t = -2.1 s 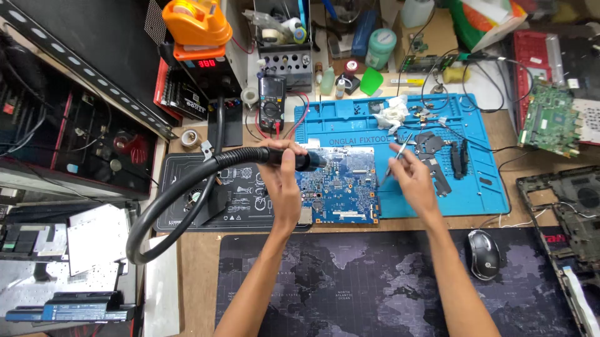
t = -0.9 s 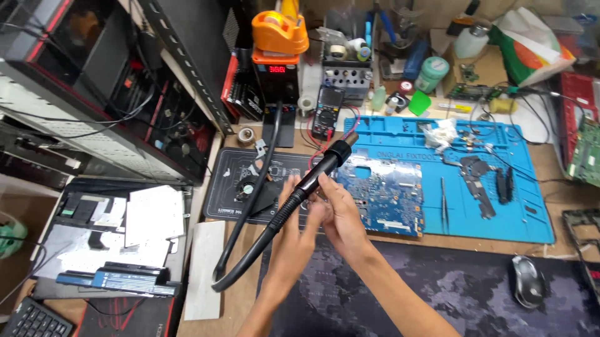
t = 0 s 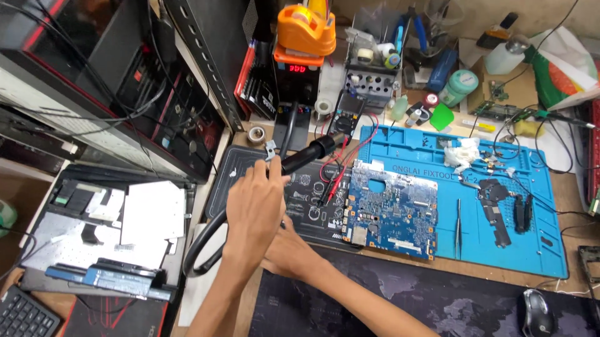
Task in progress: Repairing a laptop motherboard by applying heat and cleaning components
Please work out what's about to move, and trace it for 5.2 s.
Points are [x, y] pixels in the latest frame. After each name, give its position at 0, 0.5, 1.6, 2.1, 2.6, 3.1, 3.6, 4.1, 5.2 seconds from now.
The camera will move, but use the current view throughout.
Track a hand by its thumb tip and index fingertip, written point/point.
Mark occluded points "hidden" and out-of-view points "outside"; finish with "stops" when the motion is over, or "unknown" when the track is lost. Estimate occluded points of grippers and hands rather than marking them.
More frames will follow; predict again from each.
black hot air gun with hose: [300, 158] [292, 144] [255, 65] [261, 48] [259, 54] stops
metal tweezers: [458, 227] [458, 227] [458, 227] [458, 227] [458, 227] [458, 227] [458, 227] [459, 221] [463, 199]
left hand: [289, 179]/[274, 158] [275, 168]/[258, 154] [260, 104]/[250, 100] [263, 85]/[250, 67] [261, 106]/[252, 79] [331, 172]/[334, 164] [311, 189]/[326, 174] [340, 190]/[345, 179] [344, 190]/[344, 178]
right hand: [257, 260]/[251, 244] [249, 248]/[244, 244] [296, 252]/[296, 241] [294, 251]/[293, 232] [295, 252]/[293, 234] [329, 257]/[326, 236] [462, 237]/[467, 226] [455, 237]/[462, 221] [469, 192]/[473, 186]

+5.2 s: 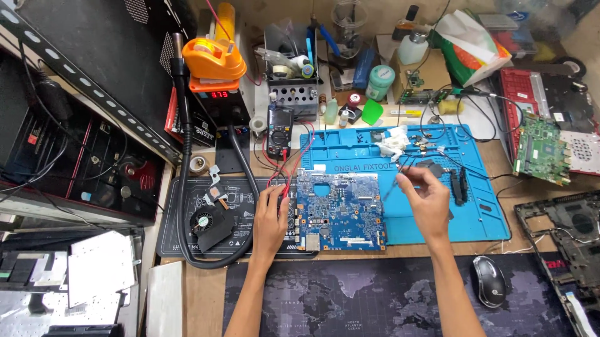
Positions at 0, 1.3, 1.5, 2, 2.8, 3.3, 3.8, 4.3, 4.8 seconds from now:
metal tweezers: [395, 184] [305, 104] [302, 104] [301, 100] [299, 104] hidden hidden hidden hidden
crumpled white tissue: [393, 141] [393, 141] [393, 141] [393, 141] [393, 141] [397, 139] [396, 150] [397, 190] [409, 203]
right hand: [398, 177]/[401, 170] [314, 106]/[311, 102] [312, 103]/[308, 99] [309, 99]/[308, 95] [307, 106]/[309, 91] [368, 146]/[378, 133] [391, 160]/[396, 151] [393, 194]/[403, 187] [408, 200]/[407, 197]

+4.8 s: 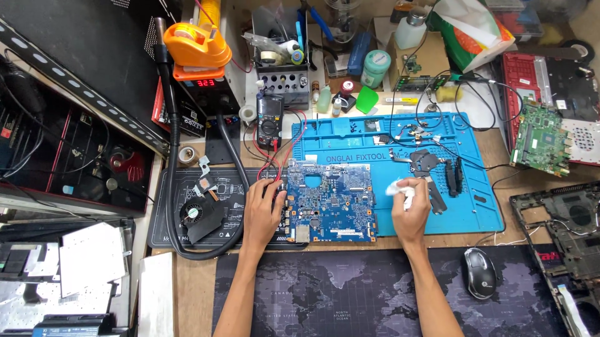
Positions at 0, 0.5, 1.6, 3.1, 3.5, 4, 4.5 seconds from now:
crumpled white tissue: [403, 192] [407, 196] [392, 205] [342, 170] [337, 178] [335, 179] [333, 183]
left hand: [285, 193]/[282, 184] [287, 195]/[286, 192] [299, 210]/[289, 202] [296, 193]/[289, 189] stops
right hand: [401, 189]/[400, 187] [394, 184]/[398, 184] [378, 196]/[372, 193] [349, 173]/[345, 169] [335, 186]/[335, 185] [334, 188]/[333, 187] [332, 190]/[330, 189]

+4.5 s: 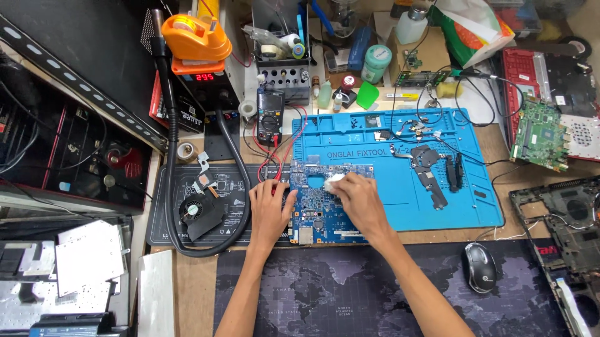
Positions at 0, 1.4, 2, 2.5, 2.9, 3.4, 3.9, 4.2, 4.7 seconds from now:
crumpled white tissue: [334, 183] [333, 179] [329, 179] [288, 190] [279, 182] [279, 182] [276, 182] [273, 183] [299, 206]
small translucent cleaning brush: [261, 83] [261, 83] [261, 83] [261, 83] [261, 83] [260, 74] [365, 68] [358, 167] [382, 189]
left hand: [296, 192]/[289, 189] [295, 191]/[288, 190] [294, 192]/[287, 189] [288, 193]/[285, 180] [273, 192]/[274, 180] [273, 190]/[273, 181] [272, 191]/[273, 182] [270, 192]/[270, 182] [295, 209]/[291, 213]
right hand: [333, 190]/[331, 188] [332, 187]/[330, 188] [330, 184]/[327, 184] [287, 187]/[287, 179] [257, 113]/[258, 90] [231, 83]/[254, 78] [325, 113]/[356, 76] [355, 185]/[364, 157] [387, 202]/[384, 185]

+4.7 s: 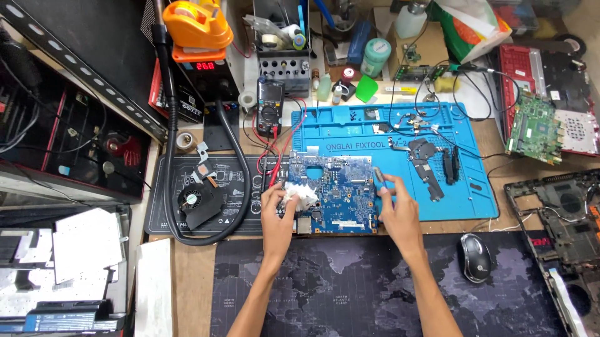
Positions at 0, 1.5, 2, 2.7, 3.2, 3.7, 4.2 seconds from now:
crumpled white tissue: [299, 195] [282, 186] [284, 182] [268, 171] [322, 164] [322, 166] [302, 160]
small translucent cleaning brush: [381, 180] [324, 189] [346, 173] [349, 174] [350, 175] [350, 176] [326, 182]
left hand: [296, 197]/[292, 201] [274, 193]/[283, 184] [281, 193]/[284, 185] [267, 180]/[270, 169] [320, 172]/[326, 165] [324, 180]/[331, 170] [303, 172]/[310, 164]
right hand: [386, 192]/[384, 176] [340, 207]/[325, 193] [362, 194]/[349, 177] [363, 196]/[353, 180] [363, 196]/[354, 181] [361, 196]/[353, 181] [346, 208]/[332, 190]

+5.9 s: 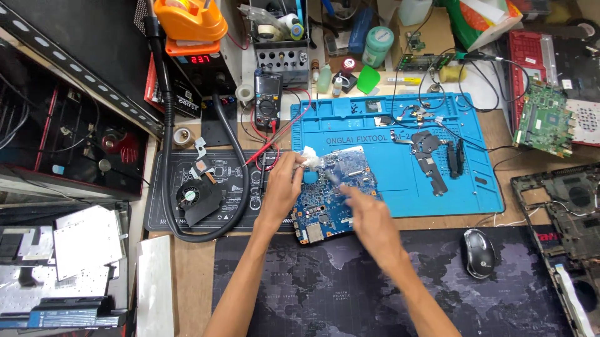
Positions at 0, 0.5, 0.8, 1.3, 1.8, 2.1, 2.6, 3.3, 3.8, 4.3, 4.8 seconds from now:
crumpled white tissue: [310, 157] [313, 160] [332, 169] [332, 169] [323, 172] [323, 172] [300, 162] [301, 166] [327, 167] [330, 163] [331, 165]
small translucent cleaning brush: [335, 180] [341, 176] [367, 171] [356, 175] [356, 175] [356, 175] [353, 172] [341, 173] [356, 169] stops
left hand: [300, 168]/[304, 165] [308, 169]/[315, 162] [325, 182]/[333, 177] [311, 179]/[322, 172] [304, 184]/[314, 180] [304, 181]/[316, 174] [294, 173]/[301, 169] [296, 175]/[301, 172] [321, 176]/[325, 174] [318, 175]/[326, 171] [317, 181]/[324, 171]
right hand: [356, 205]/[339, 191] [359, 200]/[343, 185] [380, 195]/[371, 178] [367, 201]/[363, 182] [367, 199]/[364, 183] [368, 200]/[363, 181] [364, 198]/[357, 182] [356, 197]/[340, 185] [370, 189]/[360, 177] stops

